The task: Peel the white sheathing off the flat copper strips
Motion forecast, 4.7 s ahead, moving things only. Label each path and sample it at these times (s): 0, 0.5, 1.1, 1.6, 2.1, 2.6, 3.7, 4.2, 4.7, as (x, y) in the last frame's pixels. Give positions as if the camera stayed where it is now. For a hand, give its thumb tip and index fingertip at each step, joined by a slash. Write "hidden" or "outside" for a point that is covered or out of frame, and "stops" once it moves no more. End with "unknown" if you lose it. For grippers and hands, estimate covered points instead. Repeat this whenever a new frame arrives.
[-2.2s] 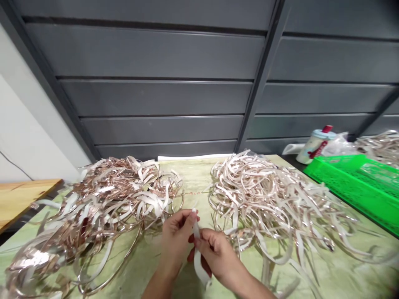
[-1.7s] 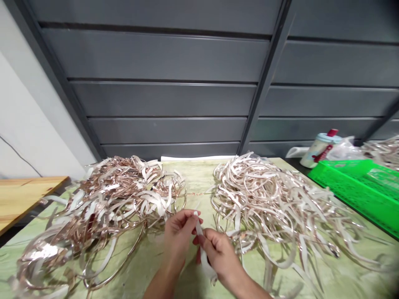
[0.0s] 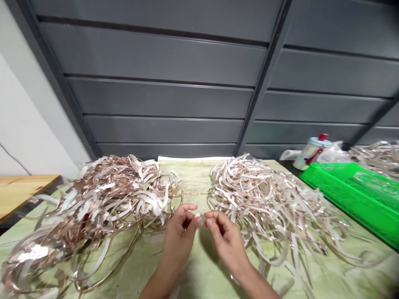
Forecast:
white-sheathed copper strip: (199, 219) (205, 226) (212, 231) (202, 221) (205, 225) (192, 256) (196, 224) (195, 222) (192, 221)
left hand: (200, 216)/(197, 210) (207, 229)/(202, 225) (210, 230)/(206, 232) (205, 224)/(201, 225) (203, 228)/(205, 231) (204, 229)/(205, 227) (194, 216)/(199, 230) (192, 218)/(199, 227) (188, 213)/(191, 216)
right hand: (208, 219)/(204, 221) (212, 223)/(208, 230) (216, 224)/(222, 236) (217, 223)/(211, 218) (213, 226)/(211, 233) (208, 227)/(212, 232) (198, 222)/(204, 228) (195, 219)/(200, 229) (206, 213)/(211, 217)

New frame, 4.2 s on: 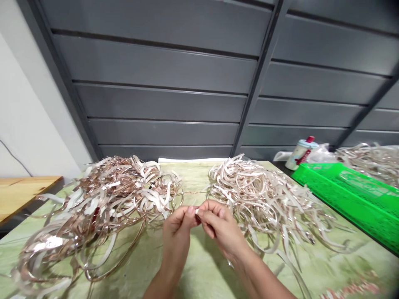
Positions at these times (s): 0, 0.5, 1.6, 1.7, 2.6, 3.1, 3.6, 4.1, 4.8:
white-sheathed copper strip: (197, 212) (195, 211) (193, 213) (193, 213) (178, 206) (181, 206) (185, 208) (180, 210) (175, 216)
left hand: (194, 208)/(201, 217) (191, 204)/(194, 207) (187, 207)/(189, 208) (185, 206)/(189, 207) (177, 205)/(178, 202) (190, 210)/(192, 210) (184, 206)/(188, 205) (189, 207)/(192, 207) (188, 209)/(190, 206)
right hand: (197, 209)/(202, 217) (207, 203)/(211, 208) (205, 198)/(209, 211) (206, 198)/(209, 211) (208, 203)/(209, 192) (191, 209)/(194, 219) (201, 198)/(203, 209) (206, 201)/(208, 198) (192, 207)/(194, 218)

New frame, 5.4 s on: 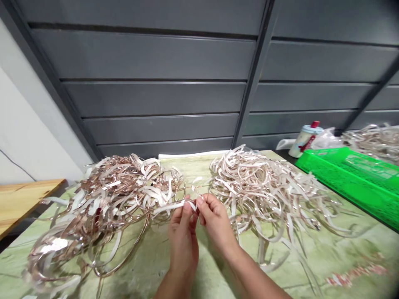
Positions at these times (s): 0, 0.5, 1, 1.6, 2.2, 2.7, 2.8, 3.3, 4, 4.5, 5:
white-sheathed copper strip: (177, 205) (181, 209) (174, 209) (189, 209) (177, 206) (171, 206) (173, 206) (178, 207) (161, 207) (174, 205) (179, 206)
left hand: (189, 204)/(192, 204) (178, 202)/(181, 202) (181, 204)/(186, 203) (184, 203)/(190, 204) (186, 202)/(188, 205) (178, 200)/(182, 203) (181, 202)/(185, 204) (185, 204)/(186, 204) (175, 201)/(174, 205) (186, 203)/(186, 201) (182, 204)/(186, 205)
right hand: (197, 197)/(200, 210) (206, 203)/(202, 194) (187, 207)/(191, 214) (202, 195)/(206, 205) (206, 202)/(202, 196) (203, 201)/(204, 203) (192, 208)/(193, 215) (200, 195)/(205, 205) (237, 187)/(239, 196) (230, 187)/(233, 189) outside

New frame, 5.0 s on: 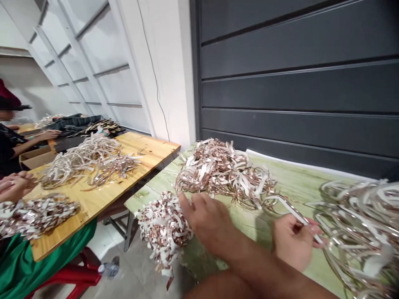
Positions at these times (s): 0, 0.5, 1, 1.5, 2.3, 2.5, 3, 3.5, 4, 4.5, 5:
white-sheathed copper strip: (294, 212) (298, 210) (298, 211) (297, 208) (290, 219) (312, 216) (350, 235) (332, 233) (321, 264) (313, 265) (313, 265)
left hand: (305, 211)/(304, 216) (327, 221)/(320, 222) (332, 224)/(318, 218) (336, 227)/(319, 234) (332, 231)/(322, 230) (358, 254)/(337, 232) (346, 223)/(333, 216) (335, 230)/(336, 237) (328, 233)/(322, 229) (320, 230)/(318, 236) (318, 230)/(315, 235)
right hand: (197, 210)/(182, 198) (191, 239)/(180, 216) (372, 281)/(374, 261) (355, 254)/(348, 259) (343, 238)/(340, 245) (385, 241)/(384, 248) (381, 235)/(378, 241) (333, 231)/(332, 242) (325, 234)/(318, 247) (318, 233)/(318, 251) (319, 234)/(320, 253)

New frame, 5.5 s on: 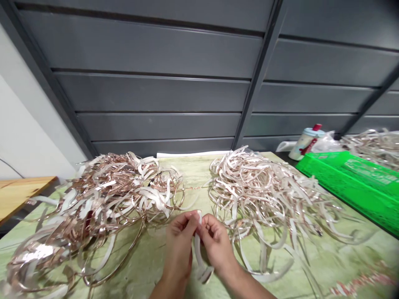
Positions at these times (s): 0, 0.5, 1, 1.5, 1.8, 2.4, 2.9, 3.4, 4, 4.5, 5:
white-sheathed copper strip: (198, 252) (196, 255) (195, 260) (197, 258) (197, 261) (197, 262) (197, 259) (197, 263) (195, 262) (190, 250) (188, 276)
left hand: (199, 215)/(198, 218) (197, 215)/(198, 220) (198, 215)/(197, 226) (199, 216)/(198, 224) (198, 216)/(198, 222) (200, 217)/(197, 226) (199, 217)/(199, 220) (199, 218)/(197, 224) (199, 218)/(196, 226) (196, 213)/(194, 213) (202, 219)/(202, 216)
right hand: (197, 221)/(202, 234) (196, 223)/(202, 236) (196, 225)/(201, 239) (197, 224)/(203, 238) (197, 225)/(202, 238) (196, 226)/(203, 240) (198, 224)/(203, 237) (197, 226)/(203, 240) (195, 228)/(202, 242) (197, 223)/(191, 224) (207, 220)/(202, 221)

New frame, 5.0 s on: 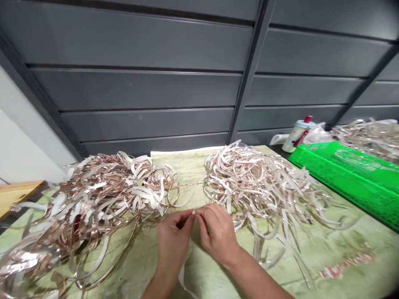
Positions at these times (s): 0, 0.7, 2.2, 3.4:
white-sheathed copper strip: (182, 272) (180, 278) (174, 209) (190, 223)
left hand: (195, 215)/(196, 212) (196, 219)/(201, 217) (197, 222)/(205, 213) (164, 221)/(173, 227)
right hand: (200, 216)/(196, 217) (203, 214)/(202, 219) (199, 208)/(204, 222) (89, 298)/outside

